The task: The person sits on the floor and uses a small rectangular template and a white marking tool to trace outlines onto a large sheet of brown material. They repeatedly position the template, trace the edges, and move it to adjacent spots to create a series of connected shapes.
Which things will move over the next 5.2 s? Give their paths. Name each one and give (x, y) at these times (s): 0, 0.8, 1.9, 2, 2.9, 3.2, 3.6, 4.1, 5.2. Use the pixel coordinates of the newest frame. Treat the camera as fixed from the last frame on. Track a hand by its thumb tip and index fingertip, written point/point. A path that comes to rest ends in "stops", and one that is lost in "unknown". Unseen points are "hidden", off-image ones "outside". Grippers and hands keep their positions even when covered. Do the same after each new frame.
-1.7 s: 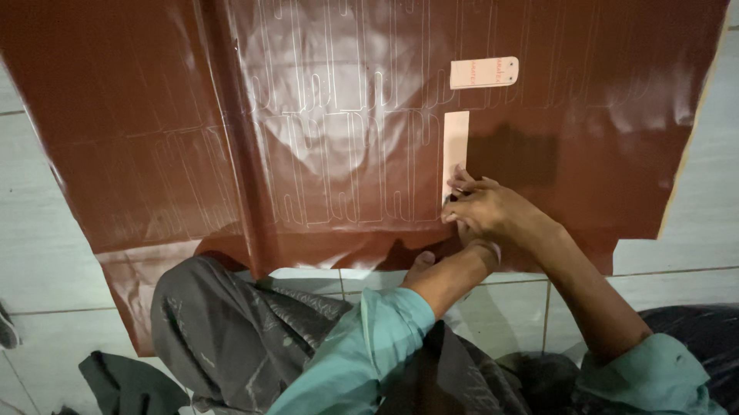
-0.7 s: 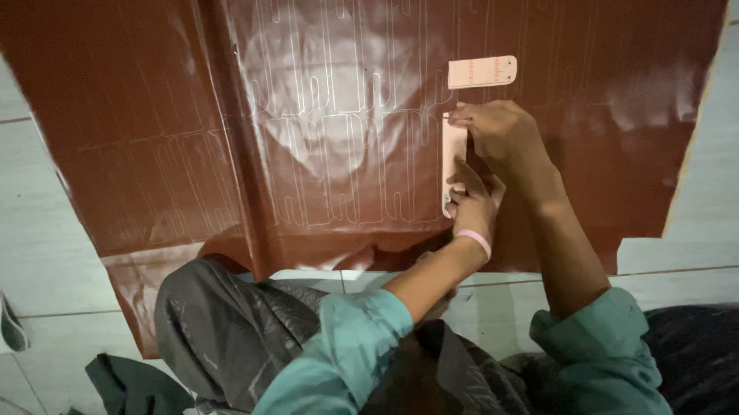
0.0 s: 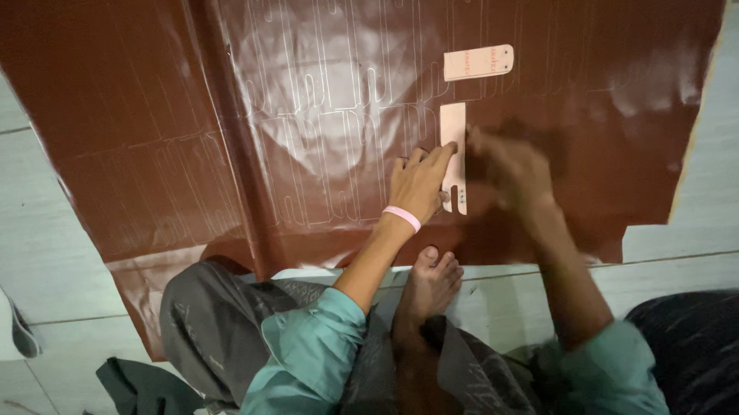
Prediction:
long pink slotted template: (454, 159) (454, 160) (456, 161) (454, 161) (455, 164) (452, 171) (452, 171) (452, 171) (418, 211)
thin marking pen: (485, 156) (472, 199) (486, 203) (484, 202) (477, 201) (495, 240) (518, 273) (561, 323) (542, 252)
left hand: (443, 196)/(455, 145) (448, 206)/(455, 141) (440, 217)/(466, 179) (441, 218)/(465, 180) (461, 223)/(468, 170) (409, 290)/(483, 262) (464, 379)/(495, 359) (326, 367)/(469, 303) (426, 245)/(437, 215)
right hand: (495, 162)/(475, 138) (482, 198)/(470, 190) (491, 211)/(483, 207) (491, 208)/(481, 203) (494, 209)/(481, 203) (502, 253)/(498, 237) (531, 293)/(525, 276) (601, 363)/(584, 338) (573, 266)/(554, 232)

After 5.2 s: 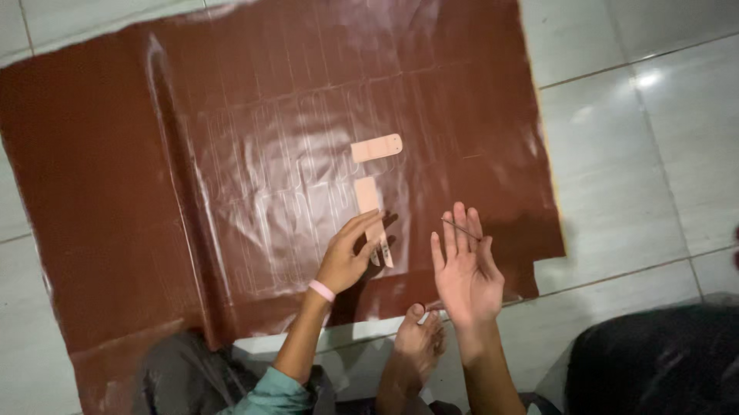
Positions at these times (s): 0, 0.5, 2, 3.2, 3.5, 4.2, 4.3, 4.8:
long pink slotted template: (373, 221) (407, 189) (433, 181) (433, 181) (434, 186) (432, 185) (433, 183) (433, 179)
thin marking pen: (464, 231) (496, 174) (496, 186) (495, 184) hidden hidden hidden hidden
left hand: (375, 243)/(382, 215) (404, 198)/(424, 187) (426, 210)/(420, 162) (429, 213)/(425, 177) (443, 217)/(450, 193) (445, 199)/(441, 187) (446, 189)/(439, 181) (424, 202)/(422, 171)
right hand: (490, 239)/(470, 212) (523, 172)/(503, 152) (442, 218)/(444, 182) (445, 214)/(448, 178) (449, 201)/(434, 181) (437, 139)/(422, 136) (431, 119)/(420, 120) (449, 157)/(432, 146)

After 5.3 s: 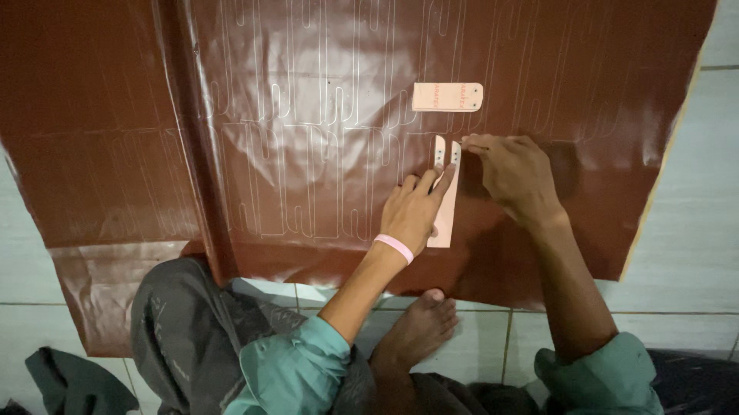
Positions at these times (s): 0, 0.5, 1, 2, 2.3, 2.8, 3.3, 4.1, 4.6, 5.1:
long pink slotted template: (445, 193) (444, 191) (444, 193) (444, 193) (444, 192) (444, 193) (445, 195) (487, 197) (480, 189) (478, 190)
thin marking pen: (473, 146) (458, 254) (465, 253) (489, 166) (474, 167) (464, 161) (464, 162) (522, 210) (552, 236) (552, 237)
left hand: (427, 230)/(450, 164) (427, 230)/(449, 163) (429, 231)/(450, 166) (430, 228)/(447, 180) (430, 229)/(446, 180) (430, 229)/(458, 191) (429, 234)/(456, 207) (482, 212)/(465, 186) (463, 234)/(470, 175) (461, 235)/(468, 176)
right hand: (484, 152)/(469, 144) (466, 276)/(458, 257) (481, 275)/(468, 252) (488, 168)/(480, 159) (475, 171)/(465, 166) (468, 166)/(459, 157) (473, 168)/(460, 159) (514, 237)/(522, 220) (476, 249)/(491, 213) (475, 251)/(488, 216)

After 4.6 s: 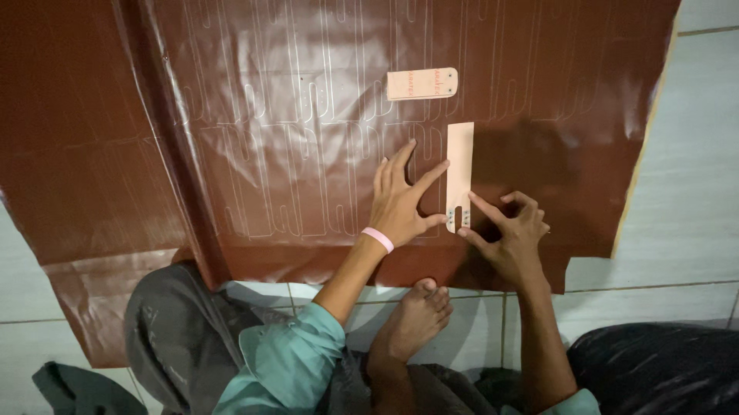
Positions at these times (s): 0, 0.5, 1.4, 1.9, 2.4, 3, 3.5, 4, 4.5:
thin marking pen: (535, 219) (534, 219) hidden hidden hidden (488, 126) (472, 243) stops
left hand: (446, 222)/(447, 162) (444, 224)/(446, 164) (452, 220)/(466, 197) (474, 223)/(474, 188) (452, 225)/(472, 215) (475, 209)/(473, 197) (440, 216)/(456, 202) (443, 224)/(458, 203) (445, 225)/(458, 203)
right hand: (461, 237)/(473, 200) (460, 239)/(470, 202) (527, 182)/(528, 173) (466, 239)/(458, 235) (462, 207)/(457, 193) (503, 134)/(489, 126) (495, 268)/(474, 247) (487, 252)/(470, 239) (490, 263)/(478, 253)

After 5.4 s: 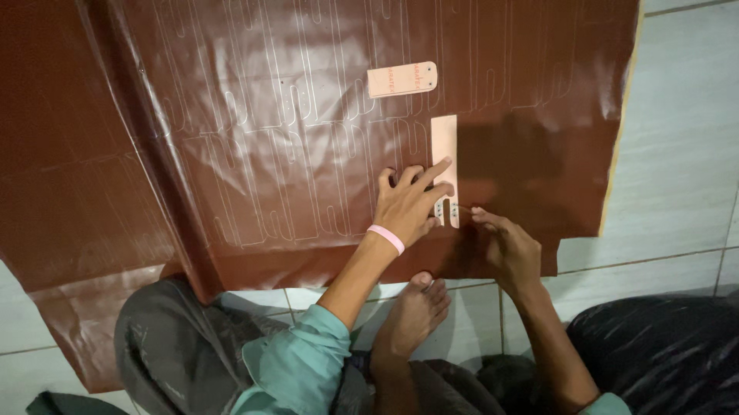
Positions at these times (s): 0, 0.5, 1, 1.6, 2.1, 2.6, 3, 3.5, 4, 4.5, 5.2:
long pink slotted template: (445, 172) (444, 170) (444, 172) (444, 177) (536, 228) (511, 227) (504, 201) (494, 173) (492, 169) (490, 169) (479, 166)
thin marking pen: (475, 212) (467, 221) (465, 214) (538, 247) hidden hidden hidden hidden (578, 198) (578, 201) hidden
large brown sheet: (286, 131) (286, 131) (286, 131) (286, 131) (302, 134) (293, 153) (311, 147) (338, 129) stops
left hand: (434, 225)/(447, 196) (437, 225)/(447, 196) (436, 226)/(449, 197) (452, 195)/(438, 183) (393, 271)/(383, 234) (358, 289)/(338, 252) (387, 257)/(372, 236) (483, 219)/(480, 168) (481, 217)/(481, 166) (480, 222)/(477, 172) (488, 206)/(490, 173)
right hand: (486, 225)/(475, 212) (467, 232)/(459, 222) (468, 221)/(460, 214) (544, 252)/(535, 248) (516, 264)/(551, 243) (515, 273)/(529, 243) (508, 249)/(524, 210) (499, 227)/(511, 186) (497, 223)/(509, 184) (497, 225)/(508, 186) (503, 230)/(483, 222)

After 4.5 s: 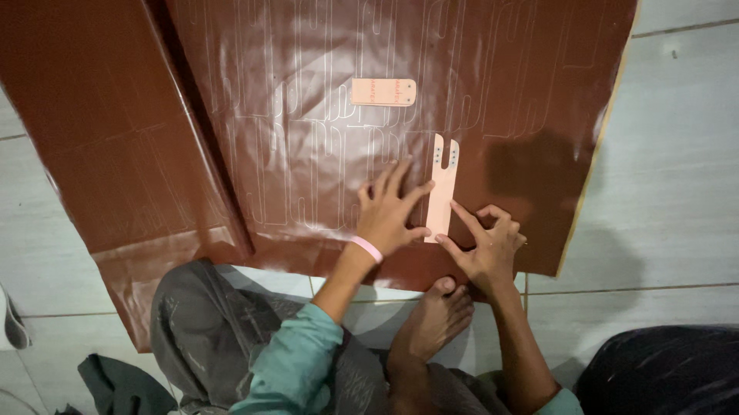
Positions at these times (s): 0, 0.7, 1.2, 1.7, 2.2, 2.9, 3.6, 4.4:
thin marking pen: (516, 234) hidden hidden hidden hidden (472, 149) (446, 248) (471, 170)
left hand: (425, 238)/(428, 190) (444, 226)/(452, 195) (453, 287)/(465, 219) (433, 230)/(453, 209) (429, 203)/(438, 183) (422, 226)/(444, 157) (425, 228)/(446, 160) (424, 220)/(445, 176)
right hand: (439, 243)/(455, 208) (442, 249)/(426, 238) (435, 246)/(420, 236) (461, 171)/(445, 162) (474, 161)/(451, 144) (481, 165)/(468, 144) (454, 271)/(445, 255) (482, 186)/(466, 165)

